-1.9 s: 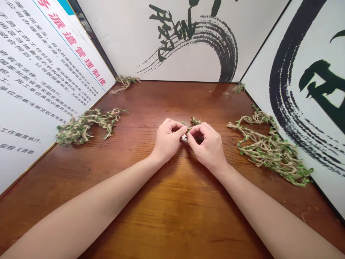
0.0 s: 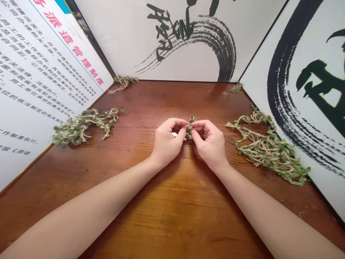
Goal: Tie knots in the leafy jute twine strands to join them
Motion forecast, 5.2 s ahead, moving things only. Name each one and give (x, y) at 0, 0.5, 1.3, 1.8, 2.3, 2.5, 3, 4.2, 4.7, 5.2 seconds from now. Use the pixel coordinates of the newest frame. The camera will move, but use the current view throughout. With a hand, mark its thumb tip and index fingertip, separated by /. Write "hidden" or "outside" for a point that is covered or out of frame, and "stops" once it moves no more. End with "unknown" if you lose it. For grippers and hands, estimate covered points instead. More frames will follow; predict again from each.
left hand: (186, 128)/(188, 126) (186, 126)/(187, 124) (187, 130)/(191, 129) (185, 130)/(187, 132) (185, 129)/(185, 131) (186, 128)/(185, 130) (191, 134)/(190, 128) (187, 128)/(189, 131) (183, 120)/(183, 124) (198, 109)/(198, 116)
right hand: (191, 131)/(191, 127) (193, 129)/(191, 126) (191, 133)/(189, 126) (192, 134)/(188, 127) (191, 133)/(190, 124) (191, 132)/(191, 123) (192, 129)/(193, 124) (192, 130)/(190, 126) (197, 129)/(194, 123) (181, 145)/(177, 152)

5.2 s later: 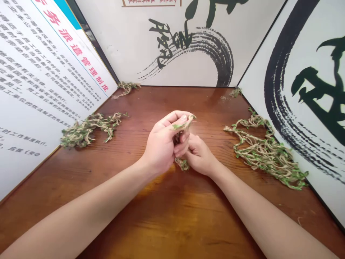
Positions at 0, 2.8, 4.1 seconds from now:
knotted leafy jute twine strand: (180, 137) hidden (115, 113)
left hand: (192, 115)/(192, 121) (226, 88)/(231, 39) unknown
right hand: (178, 148)/(174, 154) (183, 138)/(178, 139) (188, 133)/(197, 146)

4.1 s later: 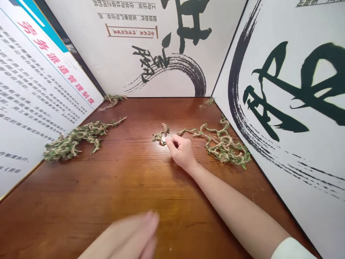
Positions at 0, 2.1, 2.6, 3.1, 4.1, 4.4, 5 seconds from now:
right hand: (167, 139)/(174, 149) (164, 148)/(158, 143) (162, 147)/(162, 150) (165, 143)/(160, 144) (168, 139)/(162, 128) (171, 134)/(168, 133) (170, 136)/(165, 136)

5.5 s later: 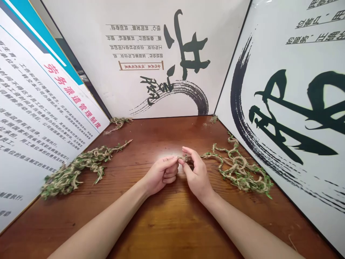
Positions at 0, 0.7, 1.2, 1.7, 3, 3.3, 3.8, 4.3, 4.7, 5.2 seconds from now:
short leafy jute twine strand: (182, 159) (179, 162) (182, 166) (178, 170) (180, 164) stops
left hand: (179, 157)/(180, 164) (177, 161)/(174, 170) (186, 162)/(180, 173) (178, 172)/(181, 148) (179, 160)/(179, 172) (176, 159)/(175, 170) (181, 160)/(183, 166) (182, 164)/(187, 168) (183, 163)/(180, 163) (183, 164)/(185, 159)
right hand: (185, 161)/(182, 150) (183, 162)/(180, 168) (185, 160)/(183, 166) (182, 165)/(179, 170) (183, 162)/(179, 167) (185, 159)/(183, 158) (183, 162)/(179, 163) stops

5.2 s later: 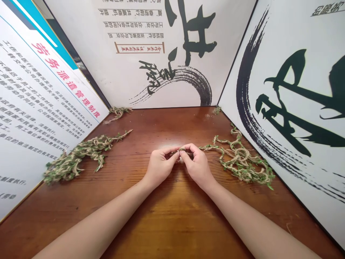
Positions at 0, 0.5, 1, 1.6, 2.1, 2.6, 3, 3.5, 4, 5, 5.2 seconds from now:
short leafy jute twine strand: (181, 151) (183, 150) (181, 149) (182, 150) (182, 149) (181, 150) (179, 151) (176, 155) (175, 157) (176, 153) (176, 154)
left hand: (183, 153)/(185, 149) (182, 149)/(179, 149) (181, 149)/(182, 146) (183, 150)/(181, 152) (183, 150)/(181, 153) (182, 150)/(180, 153) (180, 153)/(178, 153) (177, 157)/(170, 153) (177, 160)/(168, 156) (178, 152)/(176, 147) (179, 151)/(175, 152)
right hand: (180, 151)/(180, 152) (183, 149)/(182, 149) (182, 150)/(180, 150) (183, 152)/(179, 151) (182, 150)/(186, 152) (182, 150)/(180, 149) (179, 152)/(177, 151) (176, 155)/(175, 154) (174, 159)/(177, 159) (179, 153)/(180, 157) (180, 152)/(179, 154)

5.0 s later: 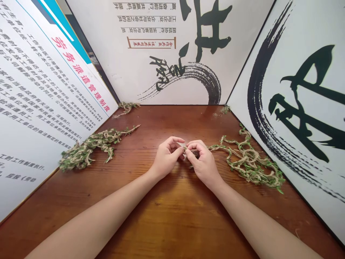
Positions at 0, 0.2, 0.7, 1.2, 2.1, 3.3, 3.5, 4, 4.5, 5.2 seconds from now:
short leafy jute twine strand: (184, 149) (184, 150) (185, 156) (184, 147) (179, 146) hidden hidden (184, 154) (188, 149) (186, 148)
left hand: (186, 148)/(184, 144) (187, 148)/(182, 148) (191, 150)/(187, 156) (183, 142)/(183, 148) (176, 137)/(176, 144) (197, 162)/(195, 144) (189, 152)/(188, 152) (181, 155)/(178, 164) (189, 149)/(192, 150) (188, 146)/(187, 152)
right hand: (187, 150)/(187, 153) (187, 148)/(187, 150) (186, 150)/(186, 153) (188, 148)/(186, 143) (184, 151)/(180, 157) (184, 161)/(184, 166) (187, 160)/(183, 160) (189, 152)/(185, 152) (189, 149)/(186, 150) (189, 149)/(184, 147)

